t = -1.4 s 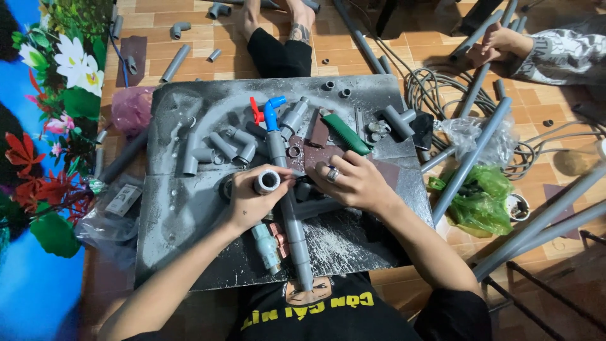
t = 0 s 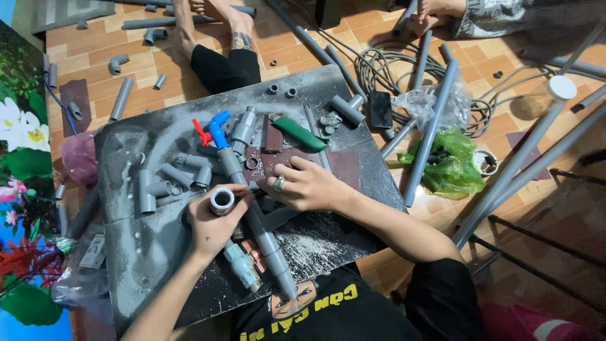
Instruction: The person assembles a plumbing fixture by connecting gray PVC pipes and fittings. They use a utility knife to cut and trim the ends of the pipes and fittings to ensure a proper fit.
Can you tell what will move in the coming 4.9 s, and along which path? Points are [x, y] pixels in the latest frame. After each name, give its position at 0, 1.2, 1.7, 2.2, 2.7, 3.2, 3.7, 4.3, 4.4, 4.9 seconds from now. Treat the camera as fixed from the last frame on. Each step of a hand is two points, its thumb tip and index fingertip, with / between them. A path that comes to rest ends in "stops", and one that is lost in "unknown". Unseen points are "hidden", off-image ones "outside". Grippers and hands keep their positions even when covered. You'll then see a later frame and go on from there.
short gray PVC pipe with socket fitting: [222, 202] [224, 203] [224, 202] [225, 203] [224, 200] [212, 197] [211, 194] stops
small pliers with dark blue handles: hidden hidden hidden hidden hidden [274, 191] [267, 193] [261, 191] stops
left hand: [255, 197]/[247, 189] [252, 197]/[247, 191] [250, 198]/[247, 193] [249, 197]/[247, 193] [248, 196]/[245, 190] [241, 193]/[237, 185] stops
right hand: [270, 184]/[270, 185] [267, 186]/[269, 186] [267, 187]/[270, 186] [266, 187]/[271, 186] [269, 188]/[270, 183] [260, 190]/[260, 176] [254, 191]/[253, 178] [260, 191]/[257, 178] stops

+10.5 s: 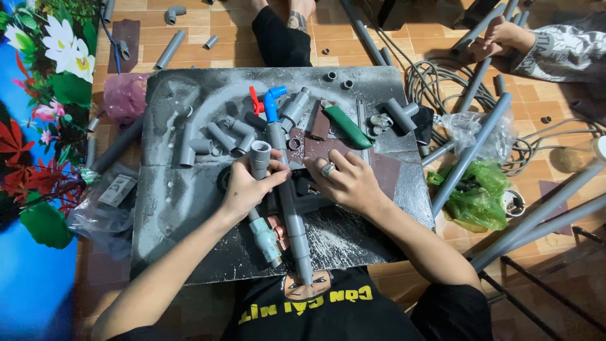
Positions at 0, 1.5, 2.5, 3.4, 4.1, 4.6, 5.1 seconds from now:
small pliers with dark blue handles: [305, 174] [307, 173] [307, 173] [304, 173] [306, 173] [344, 143] [345, 144]
right hand: [311, 172]/[311, 164] [311, 170]/[312, 162] [309, 172]/[313, 165] [309, 171]/[309, 164] [312, 170]/[312, 162] [340, 145]/[344, 131] [343, 151]/[347, 137]

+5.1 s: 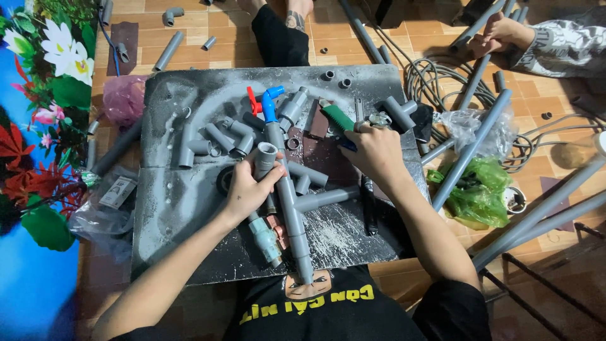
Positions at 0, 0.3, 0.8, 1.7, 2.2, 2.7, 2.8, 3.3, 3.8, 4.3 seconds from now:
short gray PVC pipe with socket fitting: [265, 161] [263, 160] [262, 164] [256, 163] [261, 165] [259, 162] [258, 162] [258, 163] [249, 160] [239, 158]
small pliers with dark blue handles: [345, 143] [334, 146] [311, 169] [306, 169] [307, 172] [302, 171] [303, 171] [317, 166] [324, 163] [336, 158]
left hand: [282, 169]/[282, 161] [281, 173]/[282, 156] [282, 176]/[280, 144] [282, 171]/[273, 147] [289, 176]/[280, 148] [289, 173]/[278, 148] [288, 173]/[277, 148] [287, 177]/[277, 149] [277, 167]/[271, 147] [268, 165]/[259, 148]
right hand: [343, 150]/[346, 136] [329, 148]/[332, 136] [312, 167]/[315, 158] [310, 168]/[313, 159] [307, 168]/[303, 153] [305, 172]/[299, 156] [304, 172]/[299, 157] [309, 163]/[308, 146] [314, 163]/[315, 148] [326, 161]/[330, 146]

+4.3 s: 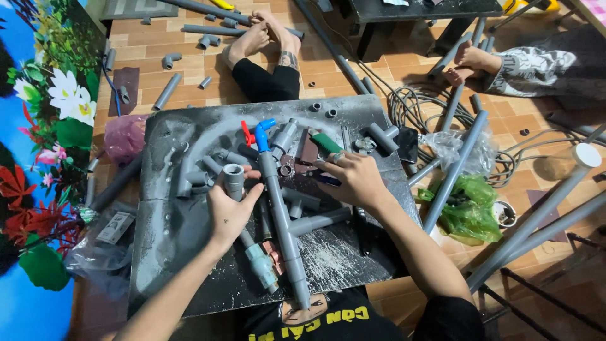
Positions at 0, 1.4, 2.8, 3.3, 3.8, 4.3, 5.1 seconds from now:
short gray PVC pipe with socket fitting: [234, 182] [273, 190] [276, 190] [275, 188] [271, 188] [271, 189] [276, 190]
small pliers with dark blue handles: [325, 177] [313, 188] [305, 191] stops
left hand: [261, 188]/[252, 172] [281, 192]/[272, 176] [285, 196]/[275, 181] [282, 196]/[275, 179] [271, 196]/[273, 178] [278, 194]/[272, 177] [284, 195]/[276, 182]
right hand: [316, 180]/[318, 167] [304, 185]/[309, 173] [303, 187]/[298, 174] [302, 187]/[298, 175] [302, 189]/[296, 177] [300, 185]/[295, 170] [306, 188]/[295, 164]

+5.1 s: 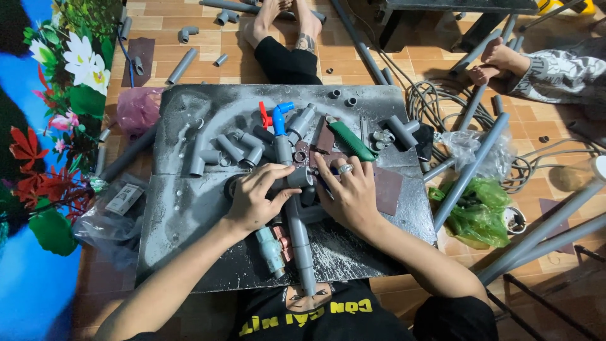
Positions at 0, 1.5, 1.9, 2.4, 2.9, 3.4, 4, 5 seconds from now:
short gray PVC pipe with socket fitting: [294, 178] [293, 178] [292, 177] [293, 177] [293, 179] [292, 180] [283, 202] [289, 211]
small pliers with dark blue handles: [323, 183] [327, 183] [327, 183] [327, 184] [328, 184] [333, 183] [327, 189] [321, 197]
left hand: [301, 184]/[295, 170] [294, 185]/[294, 168] [296, 185]/[294, 168] [297, 186]/[294, 168] [297, 186]/[295, 170] [294, 186]/[295, 168] [292, 185]/[297, 179] [288, 189]/[300, 191]
right hand: [323, 179]/[315, 154] [322, 179]/[310, 154] [324, 181]/[311, 158] [320, 182]/[311, 160] [322, 183]/[315, 165] [326, 179]/[315, 159] [320, 189]/[311, 173] [317, 200]/[302, 185]

